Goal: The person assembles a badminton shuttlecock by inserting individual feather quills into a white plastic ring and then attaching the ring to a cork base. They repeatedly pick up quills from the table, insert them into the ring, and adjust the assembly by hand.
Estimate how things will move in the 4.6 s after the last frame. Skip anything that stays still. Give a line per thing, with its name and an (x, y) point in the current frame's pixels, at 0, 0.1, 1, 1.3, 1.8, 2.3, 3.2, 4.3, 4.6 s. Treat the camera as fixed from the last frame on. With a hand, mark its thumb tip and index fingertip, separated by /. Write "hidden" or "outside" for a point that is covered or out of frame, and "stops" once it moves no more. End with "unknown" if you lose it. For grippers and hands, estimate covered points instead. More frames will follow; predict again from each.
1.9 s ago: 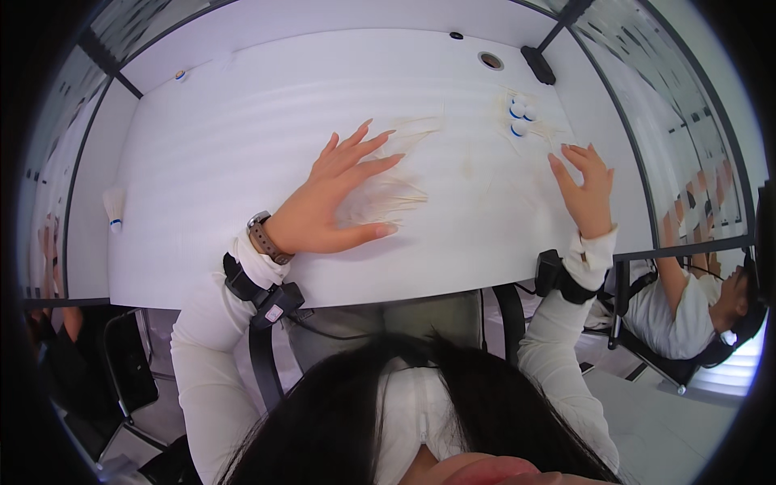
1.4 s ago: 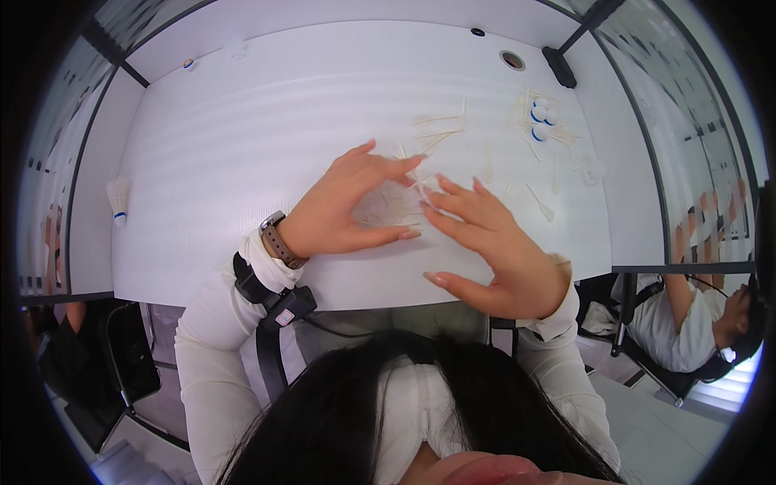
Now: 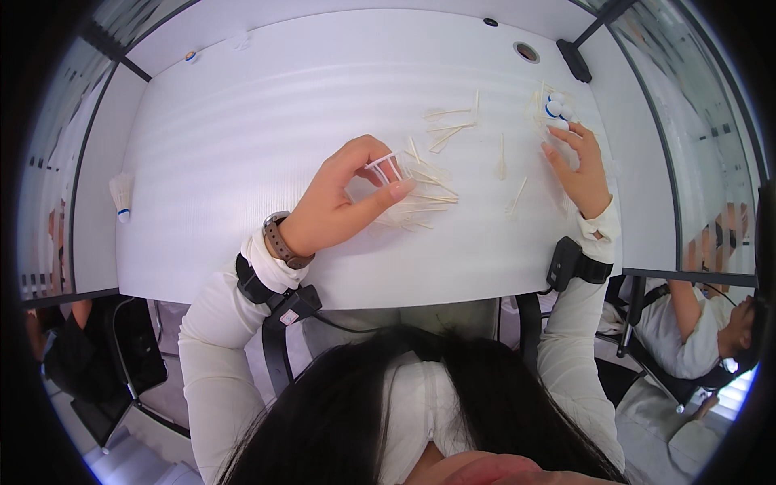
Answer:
white plastic shuttlecock ring: (384, 171) (385, 172) (387, 223) (380, 280) (386, 309) (413, 314) (401, 376) (442, 374) (450, 379)
white cork base with blue band: (559, 126) (558, 127) (535, 202) (449, 305) (424, 331) (451, 341) (436, 379) (482, 392) (484, 391)
left hand: (405, 192)/(392, 180) (400, 193)/(393, 183) (408, 245)/(394, 244) (393, 295)/(391, 286) (368, 313)/(392, 305) (409, 319)/(432, 306) (422, 377)/(412, 377) (447, 394)/(446, 389) (452, 396)/(455, 393)
right hand: (548, 151)/(553, 129) (552, 146)/(553, 130) (506, 232)/(519, 224) (433, 331)/(443, 325) (408, 348)/(418, 349) (431, 355)/(439, 365) (415, 387)/(419, 403) (449, 390)/(477, 385) (465, 393)/(471, 368)

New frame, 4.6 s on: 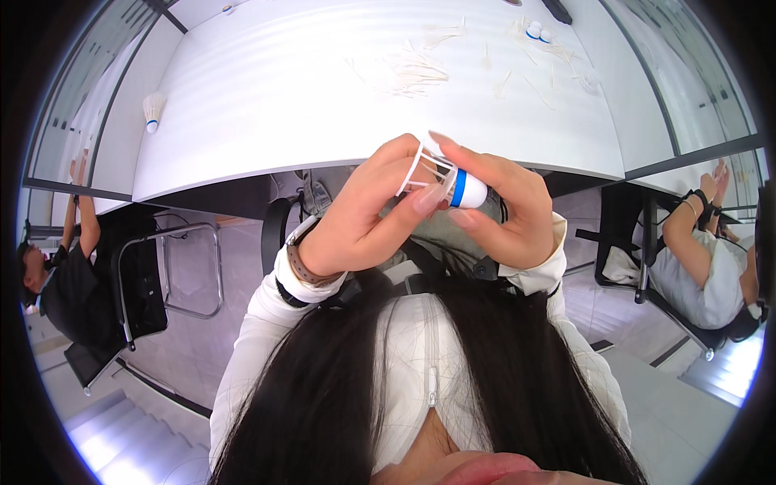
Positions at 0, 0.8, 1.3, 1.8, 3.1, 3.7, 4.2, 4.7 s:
white plastic shuttlecock ring: (427, 173) (427, 188) (427, 172) (434, 161) (420, 154) (422, 149) (423, 158) (402, 120)
white cork base with blue band: (468, 190) (466, 200) (460, 178) (471, 168) (451, 176) (459, 166) (456, 177) (430, 134)
left hand: (430, 193)/(438, 206) (441, 218)/(441, 224) (438, 216)/(417, 187) (432, 181)/(440, 166) (428, 173)/(421, 164) (426, 168)/(423, 159) (428, 177)/(419, 170) (425, 131)/(422, 97)
right hand: (451, 214)/(444, 143) (451, 233)/(438, 150) (452, 201)/(439, 140) (454, 199)/(448, 136) (444, 200)/(441, 134) (450, 192)/(455, 138) (451, 201)/(452, 154) (430, 153)/(433, 114)

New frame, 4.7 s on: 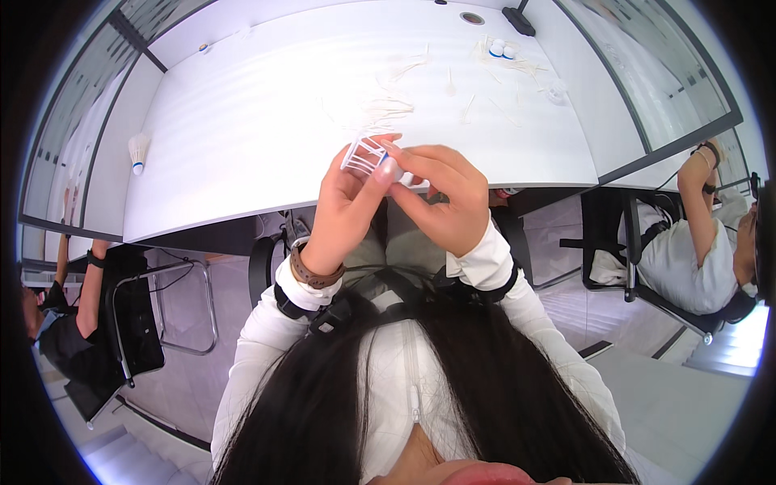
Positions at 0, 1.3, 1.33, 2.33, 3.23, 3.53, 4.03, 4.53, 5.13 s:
white plastic shuttlecock ring: (366, 158) (339, 144) (340, 145) (337, 151) (339, 147) (351, 158) (353, 159) (359, 156) (373, 169)
white cork base with blue band: (394, 169) (337, 152) (338, 153) (335, 157) (340, 156) (349, 165) (351, 167) (357, 161) (364, 171)
white feather quill: hidden (398, 107) (399, 108) (455, 113) (390, 149) (403, 171) (408, 178) (430, 145) (413, 154)
left hand: (389, 167)/(385, 133) (368, 153)/(356, 150) (368, 154)/(356, 150) (369, 153)/(367, 140) (385, 147)/(381, 147) (392, 165)/(388, 167) (391, 166)/(385, 174) (382, 170)/(388, 155) (387, 186)/(394, 156)
right hand: (395, 187)/(393, 151) (412, 148)/(415, 121) (413, 147)/(415, 122) (462, 131)/(465, 126) (428, 159)/(418, 162) (406, 180)/(417, 178) (403, 186)/(416, 190) (431, 149)/(421, 142) (417, 158)/(408, 151)

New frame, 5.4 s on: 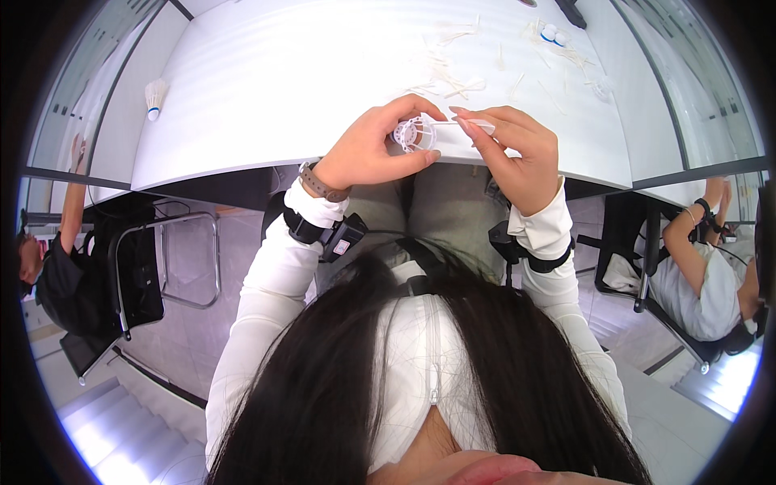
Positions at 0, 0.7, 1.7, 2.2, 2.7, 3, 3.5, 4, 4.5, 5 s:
white feather quill: (461, 124) (448, 133) (442, 135) (439, 136) (439, 134) (443, 130) (439, 131) (431, 138) (428, 138) (428, 115)
left hand: (428, 156)/(439, 122) (431, 160)/(441, 122) (429, 161)/(444, 125) (427, 163)/(444, 121) (425, 163)/(445, 121) (435, 162)/(446, 121) (430, 151)/(429, 145) (437, 152)/(426, 148) (430, 153)/(420, 147) (429, 139)/(409, 142)
right hand: (468, 129)/(461, 117) (456, 141)/(449, 129) (447, 142)/(443, 135) (442, 141)/(437, 136) (440, 139)/(437, 138) (446, 133)/(445, 128) (451, 130)/(453, 135) (443, 132)/(445, 140) (436, 134)/(440, 144) (477, 113)/(473, 112)

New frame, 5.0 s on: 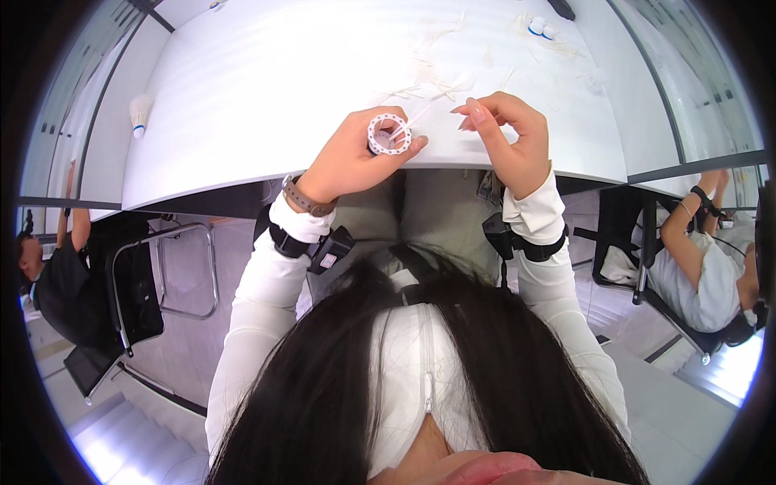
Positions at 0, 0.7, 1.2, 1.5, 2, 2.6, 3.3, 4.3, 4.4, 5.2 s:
white plastic shuttlecock ring: (389, 135) (398, 112) (391, 120) (388, 135) (394, 137) (394, 138) (397, 145) (391, 127) (393, 118) (407, 115)
white cork base with blue band: (381, 141) (384, 123) (380, 122) (381, 136) (385, 136) (385, 139) (387, 145) (383, 128) (386, 119) (390, 118)
white feather quill: (415, 120) (420, 99) (416, 109) (413, 125) (419, 127) (420, 127) (423, 136) (412, 112) (409, 100) (428, 97)
white feather quill: hidden (437, 87) (434, 91) (440, 113) (454, 125) (460, 117) (464, 115) (483, 103) (483, 104) (458, 114)
left hand: (417, 145)/(397, 149) (425, 118)/(404, 110) (419, 118)/(411, 92) (406, 134)/(406, 118) (414, 133)/(412, 122) (421, 138)/(410, 129) (424, 147)/(416, 133) (425, 134)/(409, 111) (426, 133)/(407, 99) (430, 136)/(419, 96)
right hand: (465, 116)/(462, 115) (458, 131)/(456, 107) (461, 127)/(448, 112) (455, 134)/(444, 120) (445, 141)/(438, 113) (454, 122)/(450, 115) (460, 112)/(465, 114) (493, 96)/(488, 102) (494, 97)/(490, 105) (467, 114)/(472, 110)

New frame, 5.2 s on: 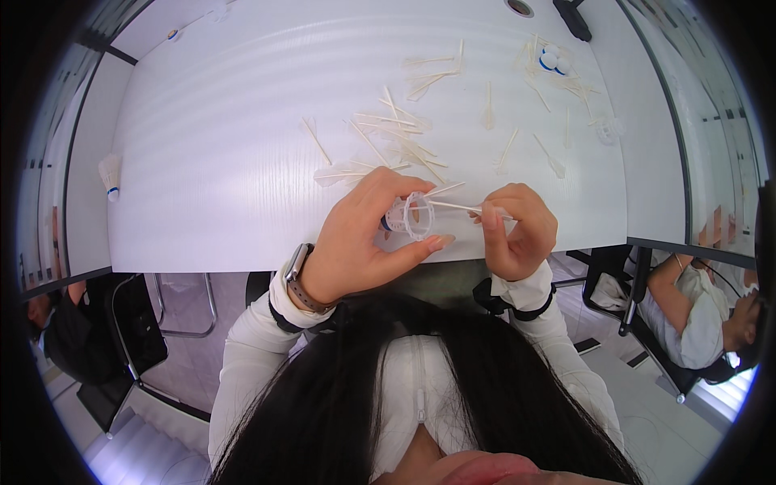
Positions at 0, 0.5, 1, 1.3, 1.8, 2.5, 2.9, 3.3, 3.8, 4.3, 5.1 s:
white plastic shuttlecock ring: (413, 216) (416, 222) (415, 220) (414, 222) (413, 222) (412, 230) (409, 225) (368, 191) (348, 214) (356, 238) (330, 240)
white cork base with blue band: (394, 219) (397, 226) (396, 224) (396, 225) (394, 226) (397, 233) (395, 226) (350, 193) (340, 209) (354, 231) (335, 230)
white feather quill: (438, 192) (441, 203) (442, 203) (443, 205) (441, 204) (437, 208) (435, 205) (384, 161) (387, 211) (387, 246) (361, 252)
white feather quill: (470, 209) (461, 214) (454, 213) (451, 214) (450, 214) (444, 217) (443, 213) (395, 163) (389, 222) (387, 257) (358, 259)
white feather quill: (426, 166) (426, 166) (426, 166) (426, 166) (426, 166) (426, 166) (426, 166) (425, 165) (424, 163) (425, 214) (414, 193)
left hand: (438, 241)/(428, 191) (439, 251)/(439, 193) (438, 252)/(437, 193) (436, 252)/(437, 195) (435, 253)/(436, 195) (435, 258)/(436, 202) (429, 255)/(430, 196) (399, 210)/(372, 155) (398, 210)/(367, 151) (411, 219)/(398, 207) (392, 214)/(378, 192)
right hand: (480, 207)/(487, 209) (468, 212)/(471, 213) (477, 208)/(479, 215) (471, 210)/(473, 214) (471, 210)/(471, 213) (458, 215)/(460, 219) (465, 217)/(463, 206) (420, 223)/(422, 179) (466, 191)/(451, 169) (440, 224)/(431, 207) (435, 189)/(426, 176)

